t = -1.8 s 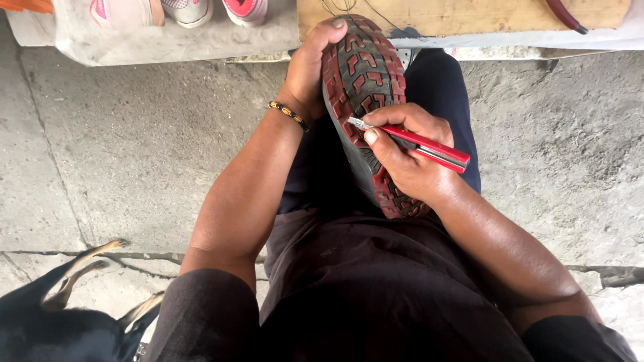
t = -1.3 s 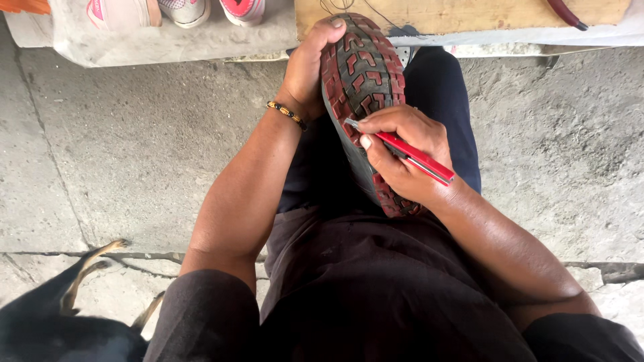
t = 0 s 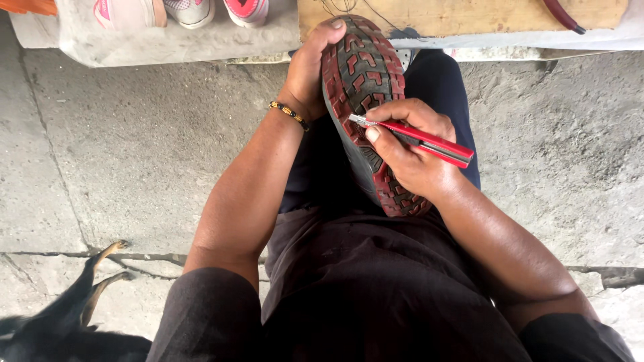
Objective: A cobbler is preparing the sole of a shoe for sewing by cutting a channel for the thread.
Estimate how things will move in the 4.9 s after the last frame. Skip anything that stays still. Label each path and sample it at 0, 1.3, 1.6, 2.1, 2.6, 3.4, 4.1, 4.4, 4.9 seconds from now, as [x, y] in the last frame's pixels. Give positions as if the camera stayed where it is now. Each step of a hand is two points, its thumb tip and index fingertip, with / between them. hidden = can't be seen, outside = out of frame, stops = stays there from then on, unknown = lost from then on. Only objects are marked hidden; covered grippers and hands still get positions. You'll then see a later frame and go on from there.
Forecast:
shoe with red and black sole: [367, 109] [366, 100] [367, 101] [373, 117] [374, 116] [374, 120] [371, 121] [372, 120] [379, 120]
red utility knife: [415, 139] [399, 132] [398, 138] [434, 148] [450, 147] [457, 148] [458, 150] [451, 155] [457, 148]
left hand: [342, 26]/[364, 31] [345, 33]/[375, 38] [345, 35]/[363, 33] [343, 24]/[365, 30] [342, 23]/[364, 34] [331, 16]/[362, 25] [324, 23]/[356, 26] [329, 21]/[362, 28] [339, 14]/[350, 29]
right hand: [371, 126]/[373, 117] [361, 118]/[364, 113] [361, 122]/[364, 117] [395, 136]/[395, 129] [411, 134]/[409, 128] [423, 139]/[417, 120] [430, 136]/[420, 127] [420, 139]/[411, 133] [425, 139]/[419, 124]

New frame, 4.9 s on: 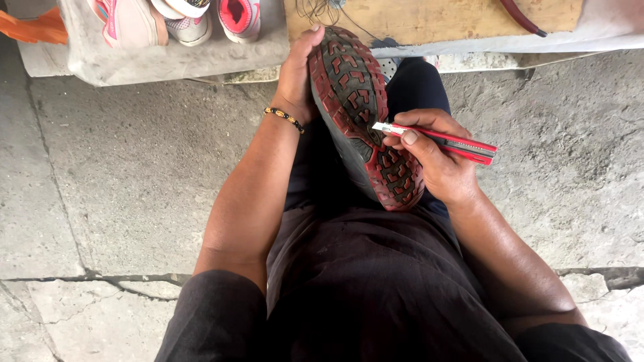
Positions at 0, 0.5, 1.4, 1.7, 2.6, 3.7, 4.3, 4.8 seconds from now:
red utility knife: [436, 140] [439, 136] [463, 121] [455, 129] [454, 135] [462, 154] [451, 158] [447, 162]
left hand: [321, 27]/[333, 40] [321, 17]/[332, 30] [340, 10]/[344, 22] [315, 21]/[338, 35] [347, 104]/[331, 71] [351, 98]/[343, 69] [350, 100]/[342, 72] [349, 103]/[340, 77]
right hand: [406, 133]/[399, 120] [412, 126]/[404, 116] [446, 112]/[431, 104] [435, 123]/[420, 113] [444, 129]/[419, 122] [424, 143]/[421, 135] [411, 143]/[409, 139] [411, 148]/[409, 145]

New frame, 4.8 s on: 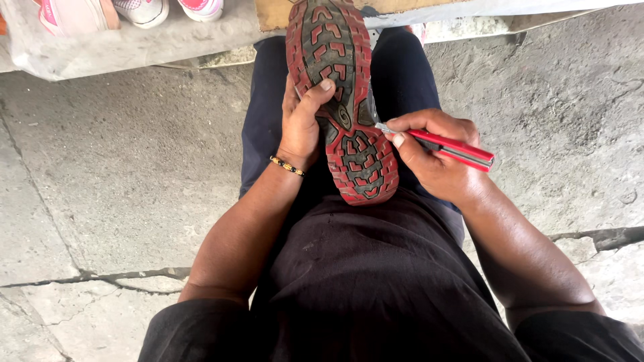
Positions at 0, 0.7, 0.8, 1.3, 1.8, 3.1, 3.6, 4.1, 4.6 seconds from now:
red utility knife: [436, 144] [445, 146] [439, 145] [425, 157] [434, 171] [446, 152] [438, 138] [442, 157] [430, 152]
right hand: [396, 131]/[395, 128] [404, 132]/[403, 125] [399, 129]/[398, 122] [389, 140]/[385, 134] [395, 154]/[393, 149] [407, 143]/[406, 136] [394, 127]/[395, 122] [403, 146]/[404, 141] [392, 134]/[389, 130]

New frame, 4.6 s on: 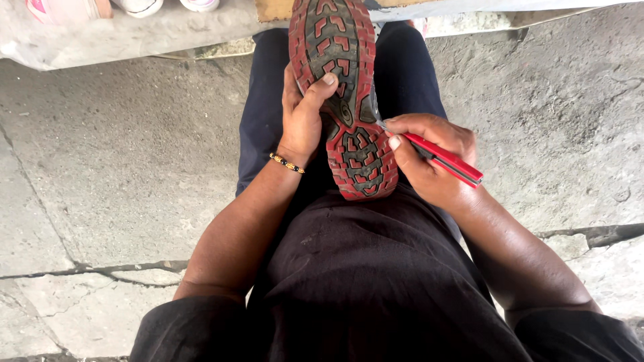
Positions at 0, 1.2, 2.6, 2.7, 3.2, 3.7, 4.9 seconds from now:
red utility knife: [432, 152] [454, 125] [438, 136] [438, 136] [436, 147] [449, 144] [460, 137]
left hand: [330, 79]/[317, 53] [390, 129]/[384, 90] [332, 66]/[285, 33] [332, 66]/[285, 33] [334, 68]/[285, 35] [333, 69]/[282, 37] [323, 74]/[283, 49]
right hand: [394, 133]/[391, 129] [428, 117]/[421, 107] [394, 124]/[395, 119] [394, 123]/[395, 120] [398, 133]/[401, 127] [406, 131]/[405, 126] [420, 131]/[414, 117]

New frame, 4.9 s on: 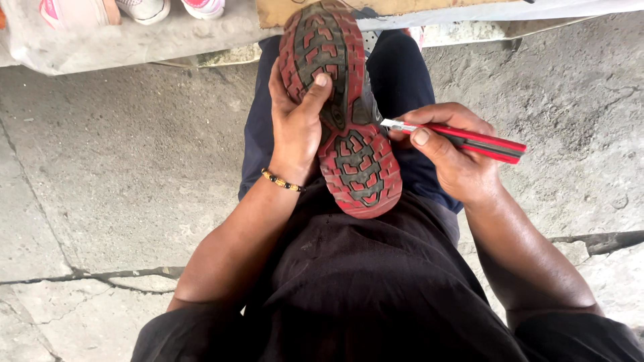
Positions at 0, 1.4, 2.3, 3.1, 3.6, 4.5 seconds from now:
shoe with red and black sole: [341, 109] [351, 134] [352, 106] [351, 108] [356, 109] [350, 104]
red utility knife: [455, 139] [468, 136] [454, 149] [436, 156] [435, 171] [438, 145]
left hand: [323, 79]/[285, 55] [341, 106]/[298, 88] [342, 117]/[297, 72] [343, 119]/[300, 72] [349, 120]/[308, 70] [342, 109]/[302, 69]
right hand: [416, 133]/[410, 120] [458, 118]/[426, 109] [409, 134]/[410, 119] [404, 140]/[403, 131] [410, 150]/[408, 141] [404, 132]/[403, 126]

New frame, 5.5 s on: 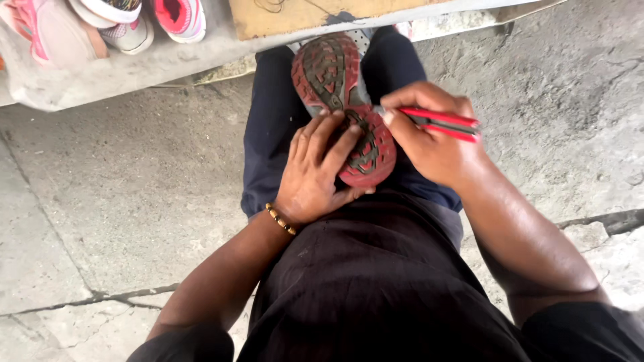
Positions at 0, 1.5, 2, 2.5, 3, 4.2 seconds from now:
shoe with red and black sole: [342, 106] [337, 109] [332, 108] [320, 122] [311, 121] [310, 122]
red utility knife: [428, 120] [446, 134] [440, 137] [456, 138] [424, 141] [415, 150]
left hand: [378, 191]/[359, 127] [368, 196]/[371, 138] [324, 181]/[353, 108] [328, 168]/[346, 115] [339, 158]/[342, 110] [331, 148]/[345, 119]
right hand: [388, 108]/[384, 101] [405, 122]/[401, 110] [400, 125]/[393, 113] [427, 124]/[409, 123] [381, 135]/[380, 128] [375, 143]/[376, 139]

